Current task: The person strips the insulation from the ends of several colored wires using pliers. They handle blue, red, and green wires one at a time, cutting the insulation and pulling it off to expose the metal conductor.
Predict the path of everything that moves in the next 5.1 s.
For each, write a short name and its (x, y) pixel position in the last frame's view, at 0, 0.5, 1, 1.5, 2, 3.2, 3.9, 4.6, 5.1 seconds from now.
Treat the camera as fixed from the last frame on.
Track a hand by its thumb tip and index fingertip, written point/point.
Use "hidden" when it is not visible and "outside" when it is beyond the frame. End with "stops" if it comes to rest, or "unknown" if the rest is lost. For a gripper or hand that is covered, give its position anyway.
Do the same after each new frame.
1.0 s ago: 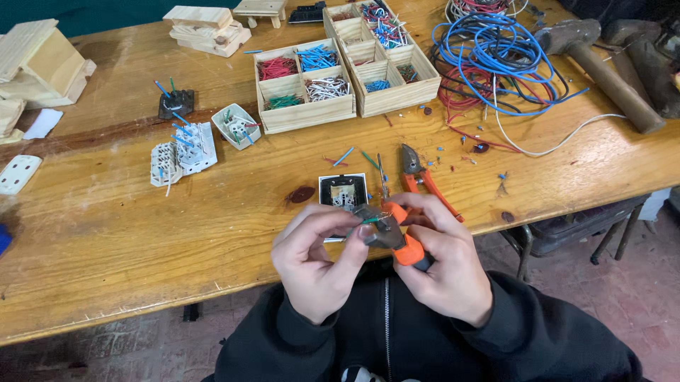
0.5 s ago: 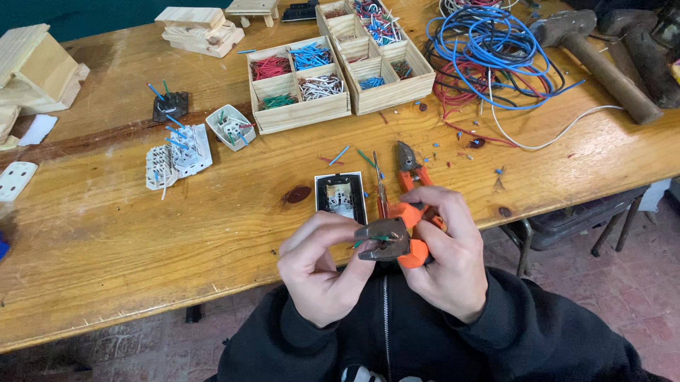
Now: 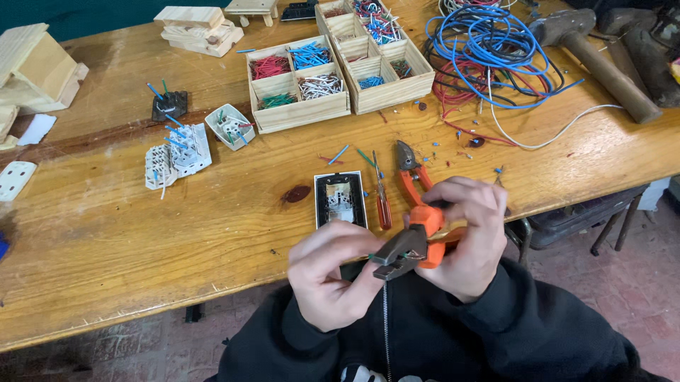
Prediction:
orange and grey combination pliers: (421, 239) (429, 234) (429, 228) (485, 154) (482, 145) (467, 155) stops
short green wire: (376, 259) (380, 246) (383, 234) (386, 224) (383, 223) (388, 221) (388, 222) (386, 219) (378, 219)
left hand: (387, 250)/(382, 243) (399, 254)/(395, 248) (393, 246)/(399, 240) (378, 223)/(383, 230) (375, 221)/(384, 227) (386, 224)/(382, 211) (379, 222)/(387, 220) (380, 219)/(384, 220) (389, 225)/(375, 214)
right hand: (412, 212)/(452, 225) (397, 216)/(418, 204) (402, 210)/(421, 213) (455, 154)/(454, 146) (488, 123)/(435, 135) (397, 223)/(389, 217) (400, 214)/(397, 224) (394, 214)/(391, 220) (401, 214)/(395, 220)

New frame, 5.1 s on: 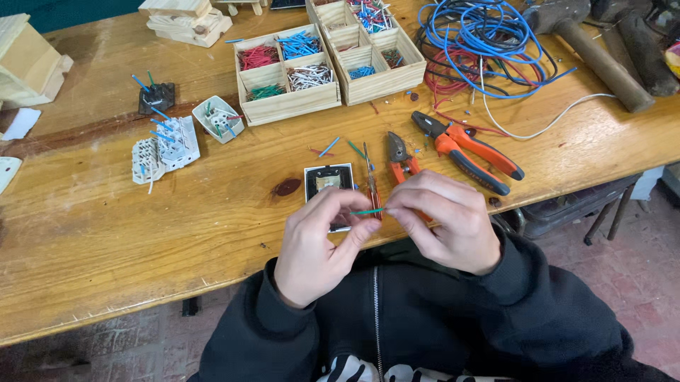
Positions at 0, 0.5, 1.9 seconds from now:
short green wire: (369, 212) (378, 218) (353, 180)
left hand: (379, 218)/(366, 207) (368, 210)/(360, 241) (290, 177)/(320, 174)
right hand: (391, 207)/(386, 213) (391, 211)/(386, 219) (374, 172)/(374, 175)

